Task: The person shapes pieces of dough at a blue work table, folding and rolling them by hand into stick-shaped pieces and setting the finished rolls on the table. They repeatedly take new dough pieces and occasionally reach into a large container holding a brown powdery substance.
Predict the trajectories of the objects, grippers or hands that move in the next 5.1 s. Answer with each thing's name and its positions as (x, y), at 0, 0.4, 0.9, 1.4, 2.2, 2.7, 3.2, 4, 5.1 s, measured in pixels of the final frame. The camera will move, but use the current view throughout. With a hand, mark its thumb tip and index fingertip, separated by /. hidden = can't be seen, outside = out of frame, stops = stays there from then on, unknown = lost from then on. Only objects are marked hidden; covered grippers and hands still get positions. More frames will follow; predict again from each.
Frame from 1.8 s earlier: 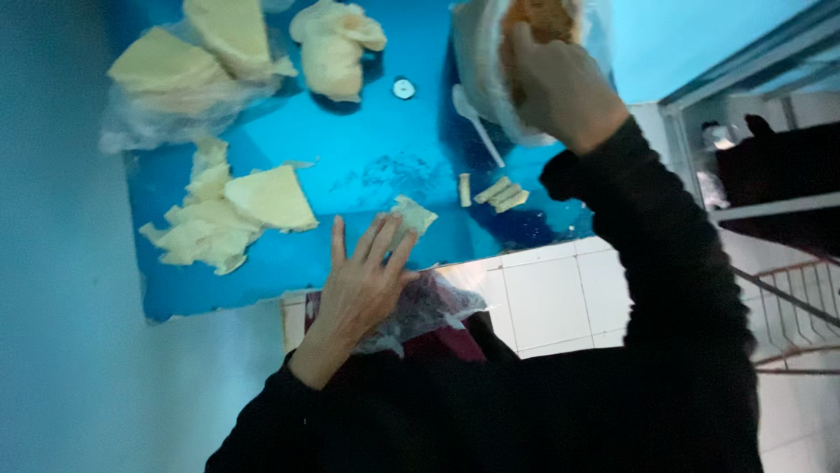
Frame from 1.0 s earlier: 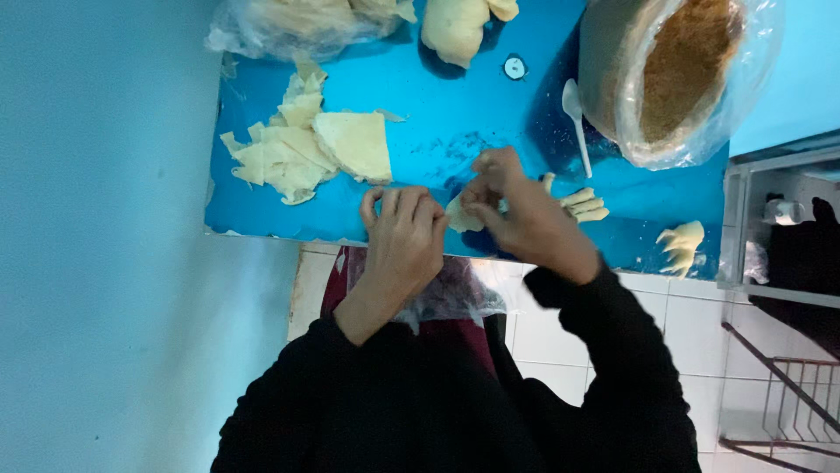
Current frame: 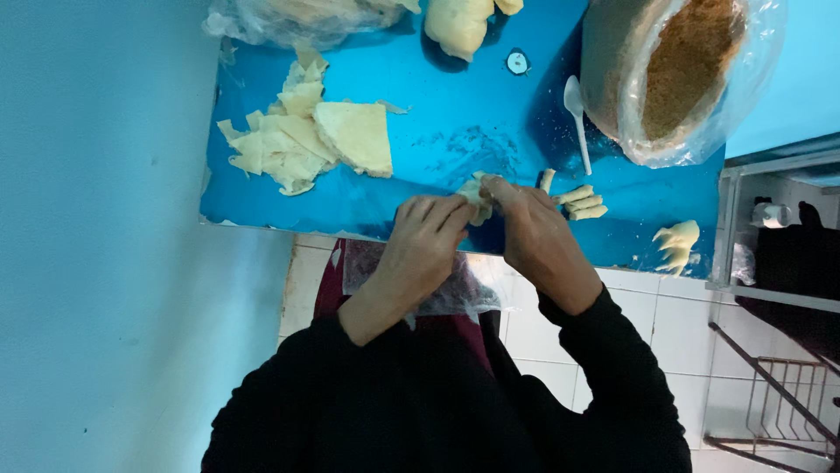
plastic bag of brown filling: (676, 72) (676, 72) (676, 72) (676, 72) (676, 72) (676, 72) (676, 72) (669, 92) (650, 3)
white plastic spoon: (577, 121) (577, 121) (577, 121) (577, 121) (577, 121) (577, 121) (577, 121) (577, 121) (555, 108)
small ragged dough wrapper: (475, 198) (479, 190) (475, 191) (474, 195) (476, 184) (482, 203) (514, 199) (567, 193) (567, 193)
left hand: (463, 236)/(472, 210) (463, 207)/(467, 204) (459, 207)/(462, 203) (453, 208)/(458, 207) (458, 199)/(434, 134) (490, 196)/(490, 152) (583, 219)/(589, 173) (466, 205)/(465, 167) (359, 207)/(358, 188)
right hand: (505, 216)/(492, 183) (486, 215)/(488, 160) (485, 215)/(490, 174) (487, 215)/(486, 170) (523, 208)/(521, 147) (520, 221)/(549, 171) (580, 231)/(617, 173) (641, 152)/(760, 117) (583, 137)/(642, 70)

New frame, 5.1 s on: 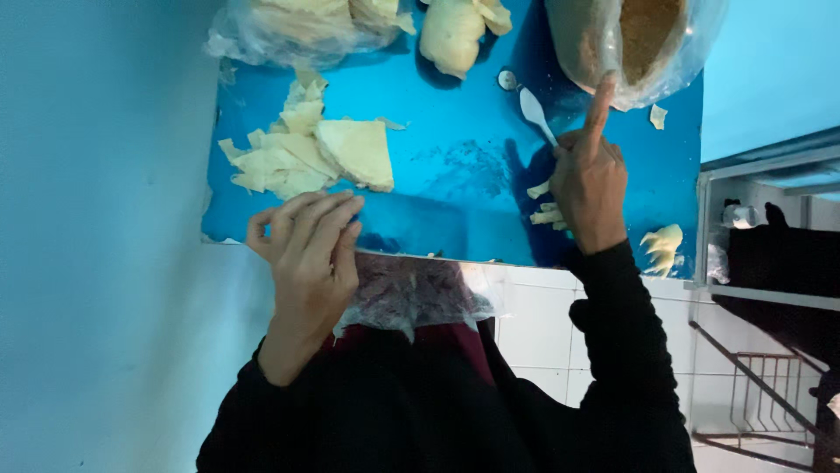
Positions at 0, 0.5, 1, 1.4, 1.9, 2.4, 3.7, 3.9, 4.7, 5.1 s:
white plastic spoon: (541, 122) (532, 0) outside stops
stack of triangular dough wrappers: (357, 151) (357, 151) (357, 147) (373, 172) (382, 179) stops
pile of torn dough wrapper scraps: (280, 155) (296, 150) (304, 139) (288, 130) (305, 119) (294, 121) (305, 156) stops
thin triangular dough wrapper: hidden hidden hidden hidden hidden (364, 177) (464, 189) (483, 197) (473, 215) (473, 215)
left hand: (359, 220)/(359, 201) (286, 157)/(284, 133) (288, 138)/(282, 123) (258, 115)/(272, 103) (299, 122)/(309, 110) (331, 158)/(332, 141) (453, 179)/(456, 173) (467, 186)/(463, 183) (454, 193)/(459, 162) (440, 253)/(441, 230)
right hand: (566, 148)/(619, 87) (548, 57)/outside (376, 152)/(352, 59) (371, 163)/(362, 72) (377, 115)/(371, 36) (385, 183)/(369, 118) (489, 170)/(511, 121) (495, 176)/(516, 132) (507, 214)/(525, 176) (523, 236)/(510, 198)

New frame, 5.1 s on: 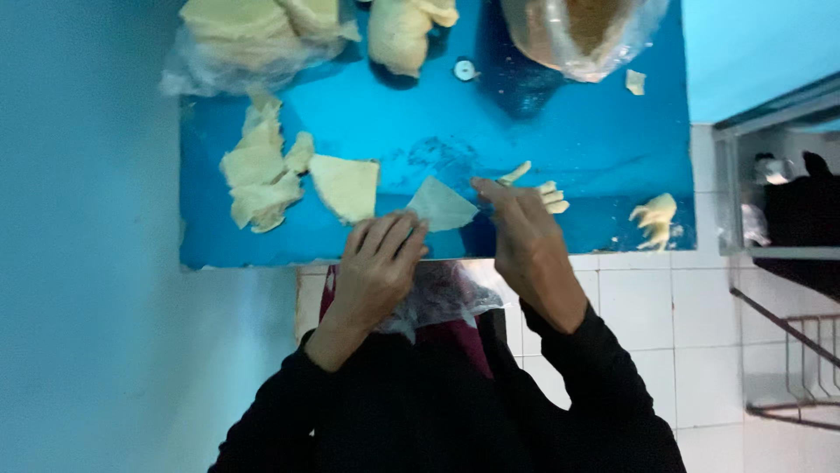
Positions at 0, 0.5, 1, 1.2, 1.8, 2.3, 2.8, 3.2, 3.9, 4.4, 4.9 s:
plastic bag of brown filling: (581, 29) (581, 29) (581, 29) (581, 29) (581, 29) (572, 27) (550, 40) stops
left hand: (424, 248)/(421, 225) (423, 263)/(419, 238) (438, 256)/(434, 222) (440, 257)/(435, 222) (437, 256)/(433, 226) (435, 258)/(432, 228) (438, 256)/(435, 226) (437, 255)/(433, 226) (417, 223)/(406, 210) (420, 220)/(403, 218) (407, 211)/(403, 218)
right hand: (503, 221)/(480, 184) (660, 265)/(639, 222) (508, 202)/(458, 185) (477, 191)/(432, 173) (583, 97)/(584, 45) (555, 103)/(552, 52) (599, 20)/outside (562, 61)/outside (575, 57)/outside (467, 189)/(489, 94) (473, 208)/(442, 179)

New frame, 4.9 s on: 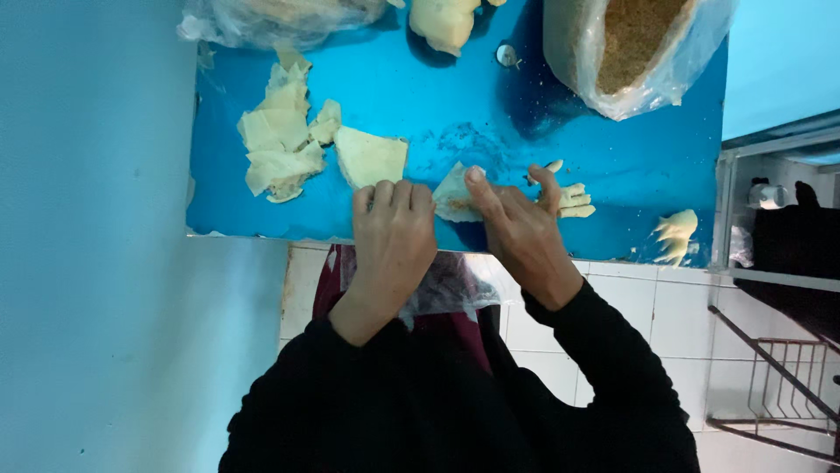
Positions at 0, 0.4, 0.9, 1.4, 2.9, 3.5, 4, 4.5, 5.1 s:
small ragged dough wrapper: (572, 191) (572, 191) (572, 191) (572, 191) (572, 191) (572, 191) (565, 194) (467, 187) (501, 269)
thin triangular dough wrapper: (455, 196) (468, 196) (464, 191) (461, 184) (461, 192) (544, 211) (553, 200) (456, 191) (488, 262)
bunch of rolled dough sticks: (575, 204) (575, 204) (575, 204) (575, 204) (575, 204) (575, 204) (569, 200) (470, 191) (431, 311)
single rolled dough stick: (549, 169) (549, 169) (549, 169) (549, 169) (549, 169) (549, 169) (563, 186) (470, 159) (498, 253)
left hand: (426, 201)/(420, 208) (444, 208)/(438, 203) (440, 227)/(455, 207) (448, 206)/(452, 193) (464, 222)/(454, 169) (529, 224)/(538, 171) (531, 203)/(539, 180) (424, 163)/(455, 153) (425, 353)/(445, 322)
right hand: (492, 205)/(470, 173) (514, 201)/(511, 148) (505, 212)/(498, 154) (473, 196)/(478, 116) (495, 229)/(479, 178) (571, 217)/(594, 157) (544, 211)/(579, 157) (469, 212)/(489, 161) (447, 283)/(417, 268)

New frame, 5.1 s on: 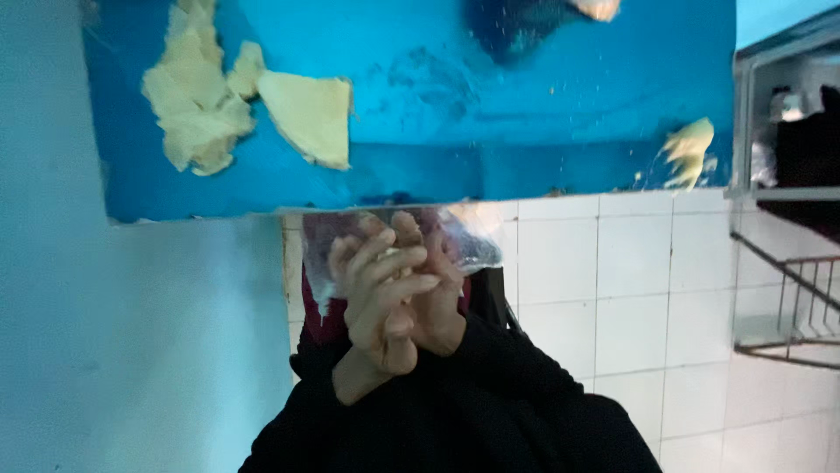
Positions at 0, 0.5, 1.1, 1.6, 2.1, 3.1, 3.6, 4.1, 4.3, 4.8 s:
stack of triangular dough wrappers: (310, 116) (310, 116) (310, 116) (310, 116) (281, 125) outside outside (582, 11) outside outside
small ragged dough wrapper: (483, 205) (511, 249) hidden hidden hidden hidden hidden hidden hidden hidden
thin triangular dough wrapper: (478, 208) (507, 249) hidden hidden hidden hidden hidden hidden hidden hidden
bunch of rolled dough sticks: (400, 263) (510, 250) hidden hidden hidden hidden hidden hidden hidden hidden
single rolled dough stick: (480, 190) (506, 242) hidden hidden hidden hidden hidden hidden hidden hidden
left hand: (405, 312)/(428, 275) (392, 313)/(404, 289) (397, 329)/(412, 311) (425, 305)/(431, 283) (403, 268)/(403, 254) (414, 141)/(418, 120) (467, 84)/(486, 29) (331, 248)/(303, 224) (337, 241)/(316, 221) (345, 244)/(331, 231)
right hand: (434, 236)/(398, 223) (523, 220)/(497, 216) (511, 206)/(500, 200) (352, 101)/(330, 16) (307, 131)/(274, 27) outside (664, 15)/outside (618, 15)/outside outside outside

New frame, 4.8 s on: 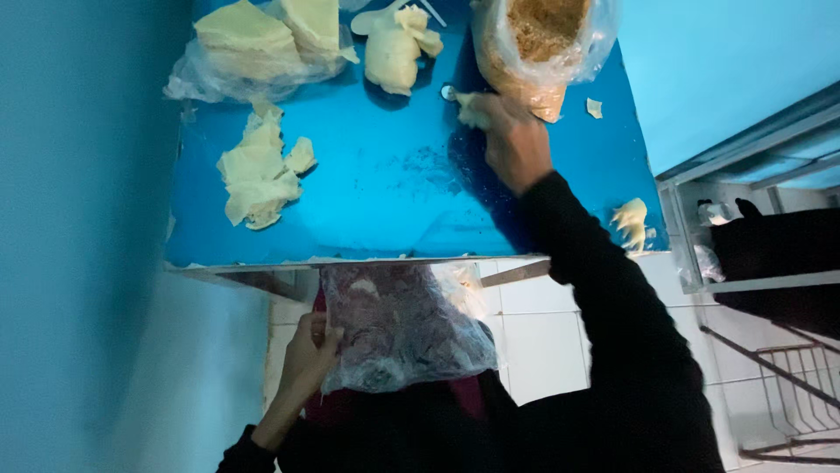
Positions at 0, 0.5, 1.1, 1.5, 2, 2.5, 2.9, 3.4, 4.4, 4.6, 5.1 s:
stack of triangular dough wrappers: (475, 110) (553, 162) (506, 142) (398, 158) (471, 193) (444, 260) (367, 164) (350, 160) (364, 179) (370, 178) (364, 175)
thin triangular dough wrapper: hidden hidden hidden hidden hidden hidden hidden hidden (368, 160) (387, 145) (439, 199)
left hand: (342, 327)/(328, 316) (351, 321)/(362, 310) (347, 314)/(351, 291) (346, 316)/(347, 288) (344, 314)/(342, 286) (313, 336)/(298, 301) (326, 325)/(308, 295) (348, 209)/(352, 186) (343, 226)/(359, 193) (346, 216)/(360, 189) (426, 220)/(418, 197)
right hand: (494, 126)/(478, 109) (568, 183)/(552, 158) (523, 158)/(511, 136) (425, 166)/(405, 150) (493, 218)/(479, 203) (458, 265)/(451, 242) (399, 155)/(392, 116) (369, 161)/(361, 132) (383, 161)/(383, 141) (415, 143)/(417, 124) (465, 194)/(477, 163)

